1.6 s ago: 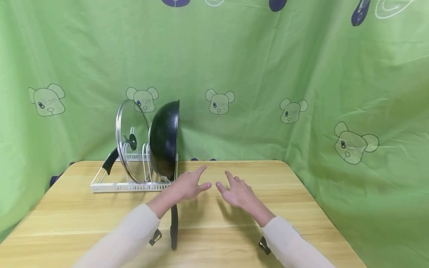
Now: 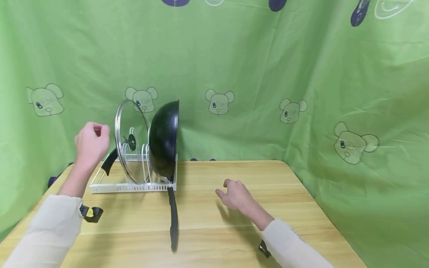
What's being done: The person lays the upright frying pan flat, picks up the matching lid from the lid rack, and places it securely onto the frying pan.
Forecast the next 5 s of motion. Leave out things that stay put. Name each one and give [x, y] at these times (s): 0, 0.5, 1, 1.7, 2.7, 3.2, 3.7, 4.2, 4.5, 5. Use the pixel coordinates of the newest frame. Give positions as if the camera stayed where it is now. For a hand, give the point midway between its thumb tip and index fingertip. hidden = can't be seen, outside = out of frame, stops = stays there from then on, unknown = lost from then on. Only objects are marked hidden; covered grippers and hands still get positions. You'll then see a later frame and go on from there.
left hand: [118, 126] [127, 148] [135, 152] stops
right hand: [231, 187] [232, 193] [228, 193] [218, 191] [187, 188] [180, 191] [177, 194] stops

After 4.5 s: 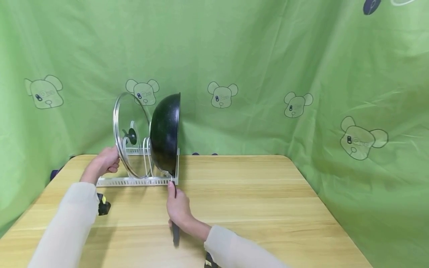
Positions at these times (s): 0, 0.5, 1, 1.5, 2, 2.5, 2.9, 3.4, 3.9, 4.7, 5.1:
black frying pan: [166, 135] [165, 135] [166, 135] [166, 135] [167, 135] [168, 132] [171, 128] [174, 116] [176, 103] [205, 93] [211, 104]
right hand: [179, 190] [179, 187] [180, 185] [180, 185] [181, 187] [179, 181] [184, 177] [188, 168] [191, 157] [220, 146] [227, 153]

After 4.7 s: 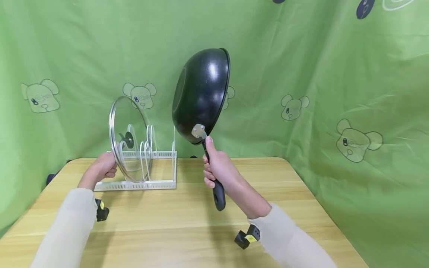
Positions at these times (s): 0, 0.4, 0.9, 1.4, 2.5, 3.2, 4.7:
black frying pan: [201, 97] [207, 107] [213, 123] [220, 134] [221, 147] [222, 153] [217, 164]
right hand: [217, 149] [223, 156] [231, 167] [239, 177] [244, 187] [238, 192] [230, 201]

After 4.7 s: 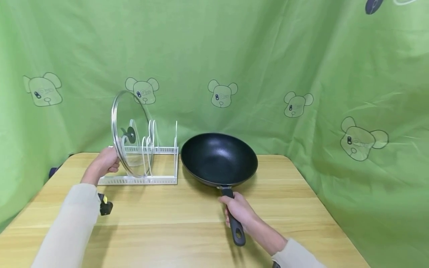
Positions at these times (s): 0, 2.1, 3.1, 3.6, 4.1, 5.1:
glass pan lid with black handle: [131, 135] hidden [133, 133] [129, 124] [124, 110] [164, 85]

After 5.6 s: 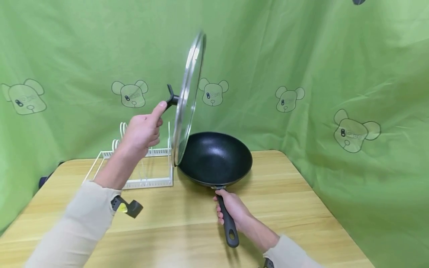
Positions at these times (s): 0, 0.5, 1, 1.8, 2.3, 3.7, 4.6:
glass pan lid with black handle: [188, 100] [217, 131] [224, 148] [218, 153] [214, 157] stops
left hand: [175, 114] [199, 134] [215, 146] [222, 152] [220, 154] [222, 150] [221, 150]

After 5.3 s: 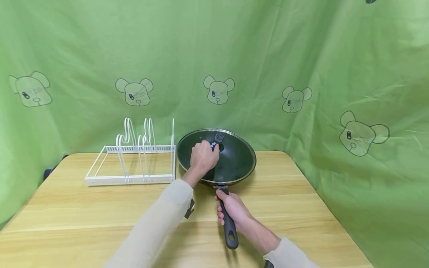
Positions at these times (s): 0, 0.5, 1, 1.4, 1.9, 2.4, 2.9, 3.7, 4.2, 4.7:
left hand: [223, 147] [224, 147] [225, 148] [225, 147] [224, 147] [225, 148] [225, 147] [221, 154] [219, 154] [195, 166]

